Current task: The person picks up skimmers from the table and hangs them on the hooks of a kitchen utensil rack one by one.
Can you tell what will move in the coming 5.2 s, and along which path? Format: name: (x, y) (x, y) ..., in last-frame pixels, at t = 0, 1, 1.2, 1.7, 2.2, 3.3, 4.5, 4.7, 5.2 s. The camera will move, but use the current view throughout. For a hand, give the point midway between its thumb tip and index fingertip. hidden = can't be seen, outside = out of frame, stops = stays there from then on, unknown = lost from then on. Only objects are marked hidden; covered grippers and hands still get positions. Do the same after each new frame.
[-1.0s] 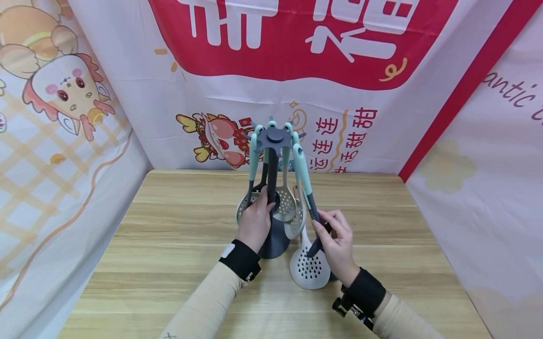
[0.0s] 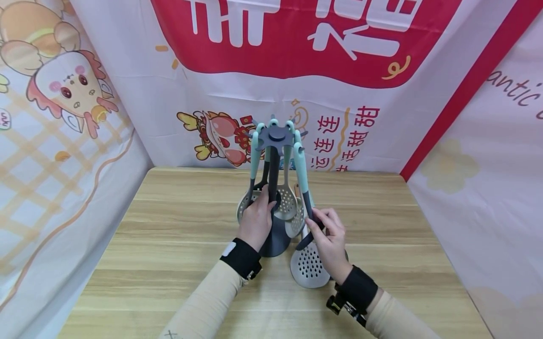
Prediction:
right hand: (304, 214) (301, 212) (300, 212) (300, 211) (297, 211) (309, 210) (317, 226) (317, 227) (315, 232)

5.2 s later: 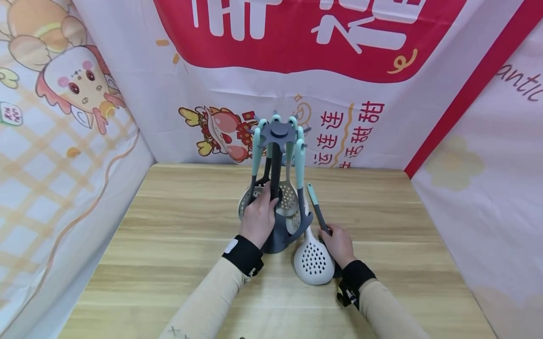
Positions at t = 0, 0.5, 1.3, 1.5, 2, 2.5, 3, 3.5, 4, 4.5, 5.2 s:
gray skimmer with mint handle: (322, 221) (323, 220) (336, 211) (338, 208) (343, 203) (343, 196) (337, 191) (333, 187) (329, 187) (325, 193) (312, 198)
right hand: (317, 229) (319, 229) (331, 218) (333, 216) (336, 213) (337, 209) (332, 205) (328, 206) (322, 209) (320, 214) (313, 219)

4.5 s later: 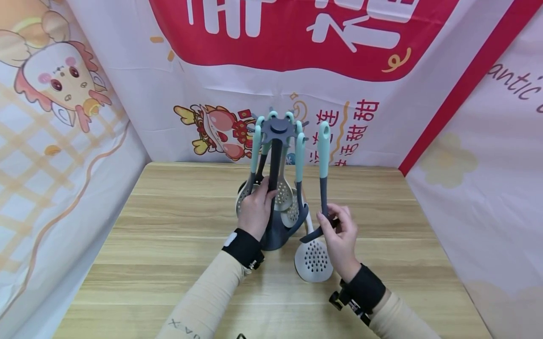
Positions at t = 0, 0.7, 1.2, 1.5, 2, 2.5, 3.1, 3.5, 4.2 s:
gray skimmer with mint handle: (323, 187) (315, 192) (313, 194) (312, 194) (310, 194) (312, 196) (310, 196) (308, 197) (305, 195)
right hand: (317, 211) (310, 216) (308, 218) (307, 218) (307, 218) (308, 219) (307, 220) (306, 220) (301, 218)

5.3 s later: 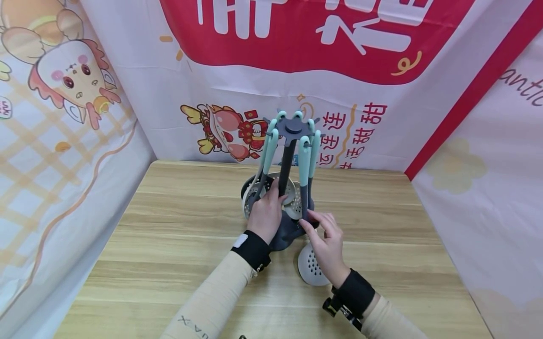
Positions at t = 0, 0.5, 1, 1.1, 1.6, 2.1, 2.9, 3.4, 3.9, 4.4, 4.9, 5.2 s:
white skimmer with wooden handle: (311, 247) (311, 247) (311, 247) (311, 247) (311, 247) (311, 247) (314, 229) stops
right hand: (300, 216) (300, 215) (309, 211) (309, 211) (313, 212) (313, 215) (311, 217) (311, 218) (309, 219) (307, 219) stops

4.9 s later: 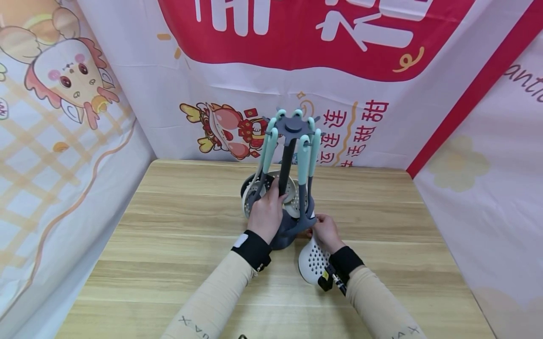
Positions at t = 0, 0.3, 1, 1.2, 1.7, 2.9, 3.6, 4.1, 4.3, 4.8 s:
white skimmer with wooden handle: (314, 233) (314, 232) (319, 229) (320, 228) (320, 227) (333, 224) (337, 221) (336, 219) (336, 217) (339, 212)
left hand: (280, 186) (279, 186) (280, 186) (280, 186) (280, 186) (279, 184) (280, 175) (279, 175) (279, 176) (285, 176)
right hand: (305, 220) (304, 220) (310, 218) (311, 219) (313, 218) (325, 220) (330, 220) stops

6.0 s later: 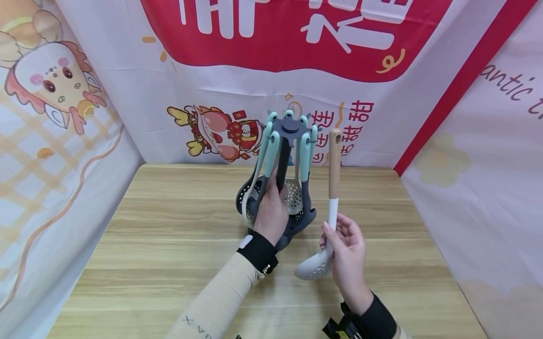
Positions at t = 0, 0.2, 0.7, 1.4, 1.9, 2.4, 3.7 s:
white skimmer with wooden handle: (333, 209) (332, 209) (330, 210) (326, 212) (318, 213) (310, 213) (298, 207)
right hand: (324, 218) (323, 220) (321, 221) (317, 226) (310, 228) (302, 230) (291, 225)

